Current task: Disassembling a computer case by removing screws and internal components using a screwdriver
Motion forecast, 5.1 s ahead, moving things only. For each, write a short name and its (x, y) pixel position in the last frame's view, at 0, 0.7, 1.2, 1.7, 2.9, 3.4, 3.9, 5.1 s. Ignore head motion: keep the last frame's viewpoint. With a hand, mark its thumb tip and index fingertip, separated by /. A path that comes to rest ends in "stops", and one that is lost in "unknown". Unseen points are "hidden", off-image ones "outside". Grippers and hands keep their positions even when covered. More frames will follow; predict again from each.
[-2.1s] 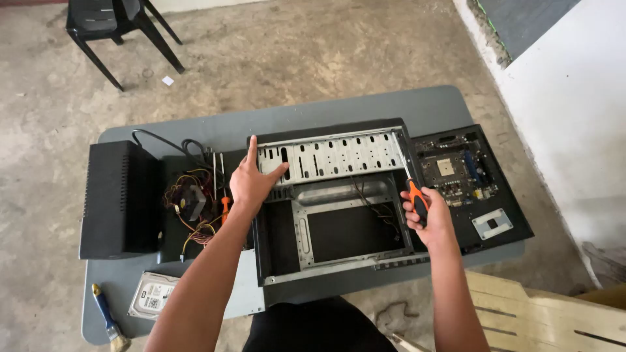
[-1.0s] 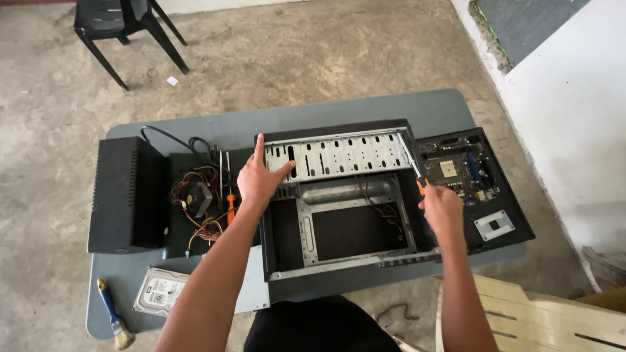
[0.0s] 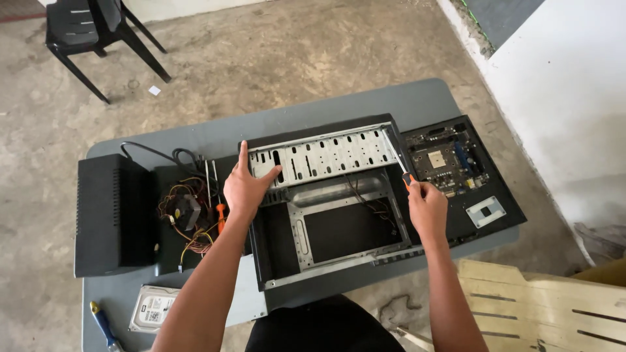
right hand: (413, 185)/(408, 191) (415, 186)/(409, 191) (415, 188)/(407, 192) (415, 186)/(407, 192) (417, 185)/(409, 201) (414, 183)/(415, 186) (417, 182)/(413, 188) (398, 181)/(402, 187)

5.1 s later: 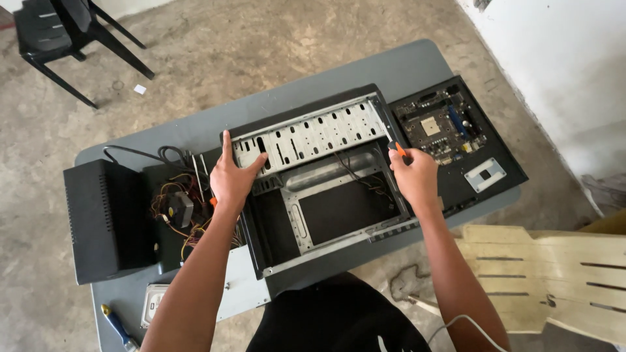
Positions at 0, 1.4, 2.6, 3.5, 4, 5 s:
screwdriver with orange and black handle: (393, 145) (402, 142) stops
left hand: (268, 157)/(226, 131) (295, 141)/(279, 116) (381, 113)/(349, 88) stops
right hand: (388, 154)/(393, 160) (405, 151)/(410, 142) (405, 150)/(409, 138) (408, 149)/(408, 139) (416, 142)/(408, 144) (404, 149)/(407, 138)

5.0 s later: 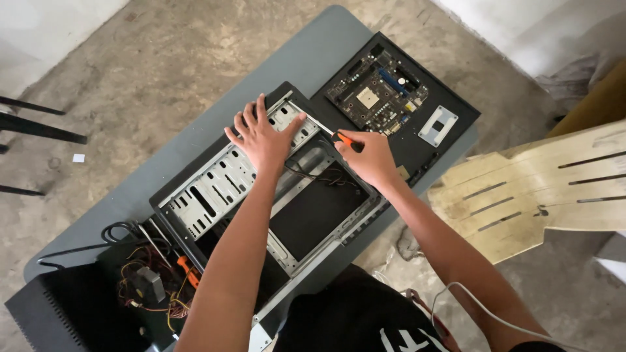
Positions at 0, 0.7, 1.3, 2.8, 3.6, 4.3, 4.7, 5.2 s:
screwdriver with orange and black handle: (335, 136) (339, 133) (338, 131) (327, 136) (327, 135) (331, 139) (326, 139) (325, 144)
left hand: (303, 116)/(262, 99) (304, 115)/(263, 99) (302, 111)/(262, 98) (187, 211)/(147, 207) (189, 214)/(154, 217) stops
right hand: (338, 145)/(338, 130) (342, 142)/(342, 127) (343, 139)/(340, 132) (325, 154)/(336, 147) (324, 147)/(341, 139) (334, 147)/(342, 149) (333, 151)/(338, 151) (324, 156)/(338, 144)

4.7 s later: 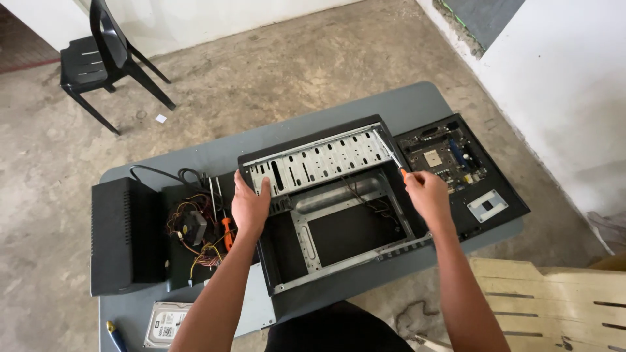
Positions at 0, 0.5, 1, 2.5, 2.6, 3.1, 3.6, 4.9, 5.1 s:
screwdriver with orange and black handle: (400, 167) (397, 171) (399, 172) (398, 183) (394, 189) (327, 232) (296, 219) (285, 214) (284, 213)
left hand: (267, 179)/(239, 173) (267, 180)/(239, 173) (267, 179)/(238, 173) (267, 180)/(238, 173) (266, 181)/(238, 172) (264, 165)/(285, 166) (260, 172)/(259, 182) (270, 177)/(265, 184) (271, 177)/(266, 184)
right hand: (403, 177)/(405, 182) (394, 179)/(406, 176) (395, 186)/(405, 173) (395, 197)/(402, 183) (392, 201)/(398, 187) (333, 250)/(332, 226) (299, 227)/(296, 237) (282, 215)/(280, 225) (283, 216)/(280, 225)

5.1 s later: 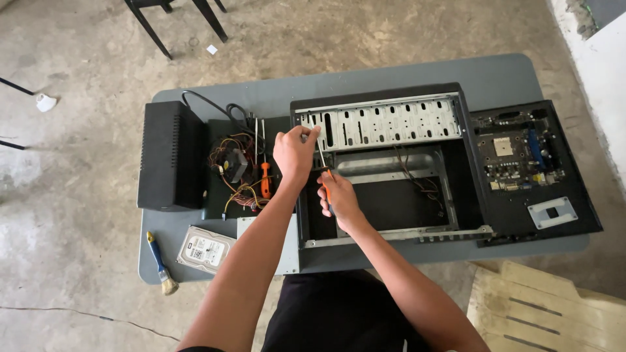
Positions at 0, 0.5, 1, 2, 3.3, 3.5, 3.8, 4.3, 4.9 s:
right hand: (324, 173)/(319, 181) (325, 168)/(315, 178) (320, 174)/(310, 182) (325, 187)/(312, 197) (312, 185)/(317, 194) (325, 185)/(311, 191) (311, 186)/(315, 194) (309, 186)/(318, 197) (322, 184)/(314, 187)

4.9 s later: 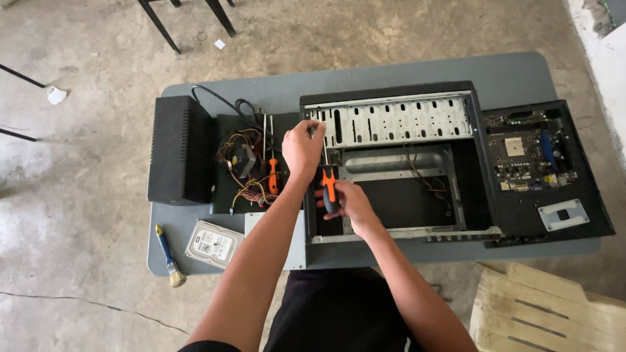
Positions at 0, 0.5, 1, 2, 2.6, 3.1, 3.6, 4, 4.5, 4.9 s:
left hand: (324, 125)/(319, 128) (319, 126)/(317, 127) (323, 126)/(318, 128) (299, 116)/(301, 116) (284, 133)/(288, 133) (244, 230)/(247, 239) (239, 203)/(265, 186) (213, 230)/(230, 232) (158, 284)/(167, 292) (224, 269)/(229, 275)
right hand: (331, 181)/(323, 184) (324, 184)/(319, 188) (317, 192)/(321, 194) (329, 206)/(328, 202) (328, 205)/(328, 203) (330, 201)/(329, 199) stops

